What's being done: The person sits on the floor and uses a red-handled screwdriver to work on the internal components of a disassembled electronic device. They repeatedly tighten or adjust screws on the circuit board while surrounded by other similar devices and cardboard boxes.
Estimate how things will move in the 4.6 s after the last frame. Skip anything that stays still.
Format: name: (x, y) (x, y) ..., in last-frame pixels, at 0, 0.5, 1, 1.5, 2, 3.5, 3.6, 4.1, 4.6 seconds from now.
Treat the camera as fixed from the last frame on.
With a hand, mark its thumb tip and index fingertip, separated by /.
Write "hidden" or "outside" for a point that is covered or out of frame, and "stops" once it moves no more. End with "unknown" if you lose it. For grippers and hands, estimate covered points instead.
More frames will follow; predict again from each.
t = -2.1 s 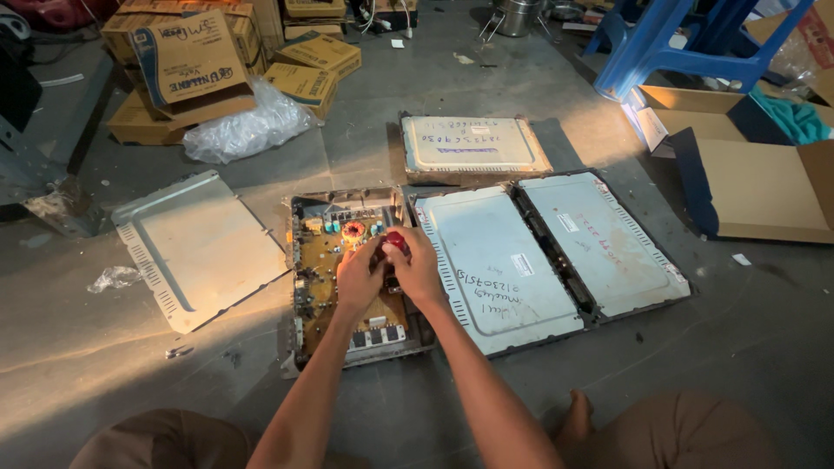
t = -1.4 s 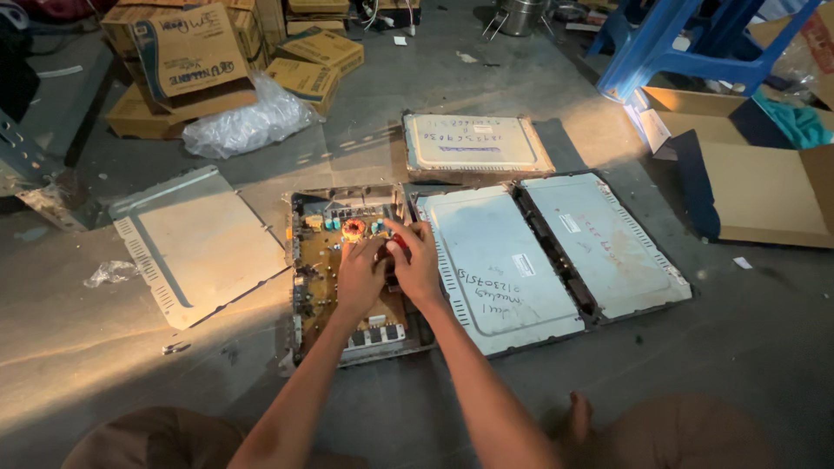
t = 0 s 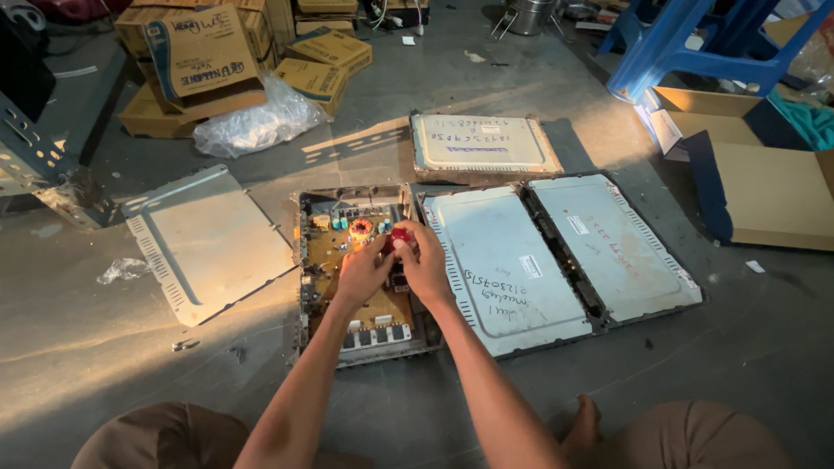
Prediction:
left hand: (394, 256)/(387, 248) (393, 253)/(387, 244) (393, 256)/(385, 241) (393, 256)/(386, 244) (381, 256)/(382, 232) (390, 262)/(391, 250) stops

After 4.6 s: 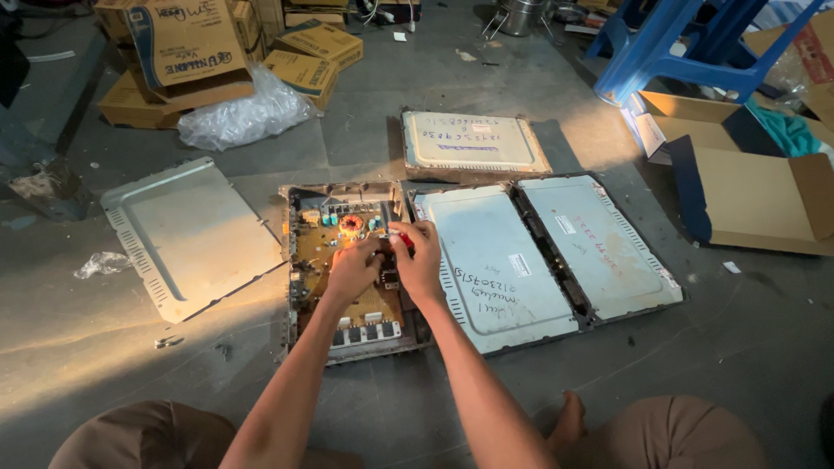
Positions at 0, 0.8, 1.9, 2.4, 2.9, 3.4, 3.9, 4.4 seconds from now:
red-handled screwdriver: (403, 241) (419, 236) (427, 239) (417, 240) (414, 241) stops
left hand: (379, 260)/(382, 251) (377, 257)/(385, 246) (392, 252)/(384, 247) (222, 314)/(209, 312) (219, 346)/(209, 346) (233, 351)/(209, 346) (217, 343)/(215, 347) (148, 375)/(144, 375)
right hand: (395, 238)/(394, 224) (423, 236)/(428, 218) (431, 236)/(442, 222) (419, 235)/(427, 224) (416, 237)/(424, 225) (420, 232)/(426, 224) (417, 234)/(424, 226) (414, 234)/(420, 227)

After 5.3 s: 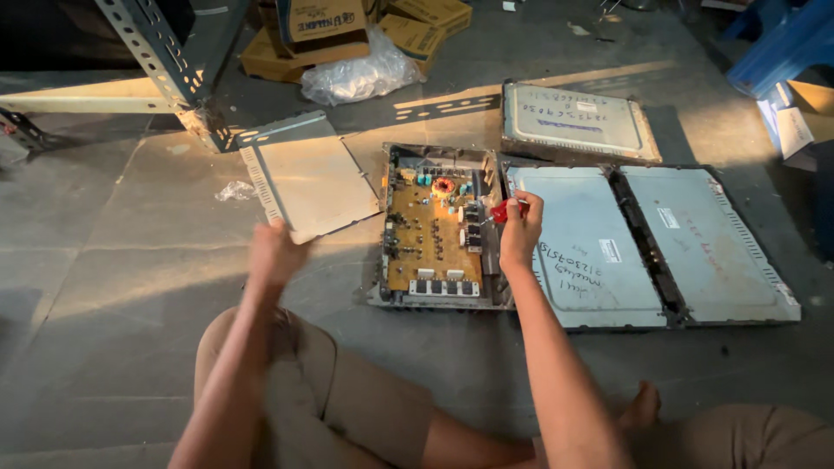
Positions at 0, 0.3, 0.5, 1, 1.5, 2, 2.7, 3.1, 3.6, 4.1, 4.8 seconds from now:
red-handled screwdriver: (503, 212) (501, 211) (501, 215) (493, 196) hidden hidden hidden hidden hidden hidden hidden
open device chassis with circuit board: (440, 228) (440, 228) (442, 227) (421, 240) (420, 241) (416, 240) (425, 242) (439, 241) (441, 238) (437, 246) (430, 249)
left hand: (311, 240)/(289, 240) (399, 286)/(371, 270) (396, 291)/(374, 264) (355, 281)/(323, 285) (339, 247)/(324, 268) (334, 243)/(304, 242) (333, 229)/(297, 225) (344, 199)/(325, 190) (348, 243)/(346, 233) (347, 243)/(348, 230) (338, 236)/(340, 220)
right hand: (513, 202)/(515, 196) (512, 200)/(516, 193) (511, 200)/(514, 195) (491, 200)/(488, 190) (489, 219)/(501, 215) (486, 227)/(502, 225) (498, 245)/(512, 248) (475, 279)/(470, 292) (566, 267)/(579, 265) (540, 288)/(554, 285) (528, 310)/(524, 313)

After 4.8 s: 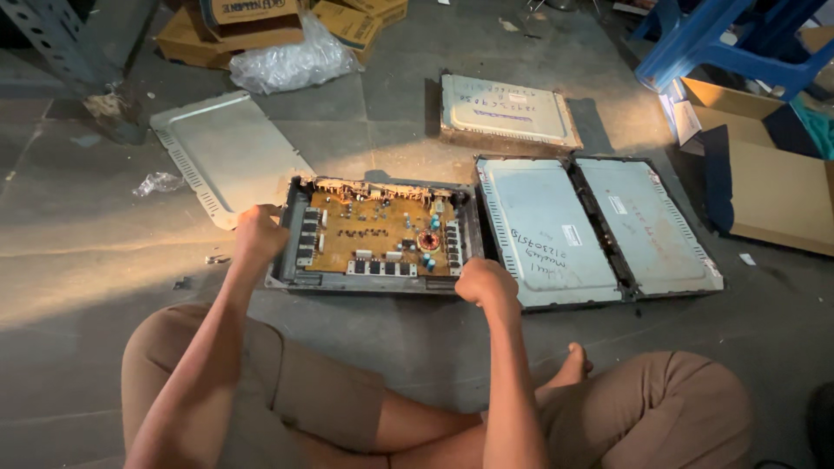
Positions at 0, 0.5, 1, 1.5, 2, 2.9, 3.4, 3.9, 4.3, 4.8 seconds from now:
red-handled screwdriver: hidden hidden hidden (478, 253) (481, 252) (437, 257) (433, 260) (425, 266) (420, 263) (427, 260)
left hand: (281, 229)/(282, 212) (283, 222)/(277, 206) (353, 252)/(359, 250) (347, 258)/(354, 254) (345, 259)/(356, 252) (372, 263)/(375, 247) (401, 279)/(411, 269) (405, 283)/(406, 269) (410, 276)/(414, 256) (410, 273)/(415, 251)
right hand: (474, 288)/(471, 292) (451, 296)/(470, 301) (467, 254)/(467, 263) (474, 251)/(471, 253) (475, 244)/(478, 242) (433, 259)/(435, 240) (427, 265)/(426, 246) (423, 271)/(417, 248) (414, 272)/(411, 250) (414, 260)/(427, 253)

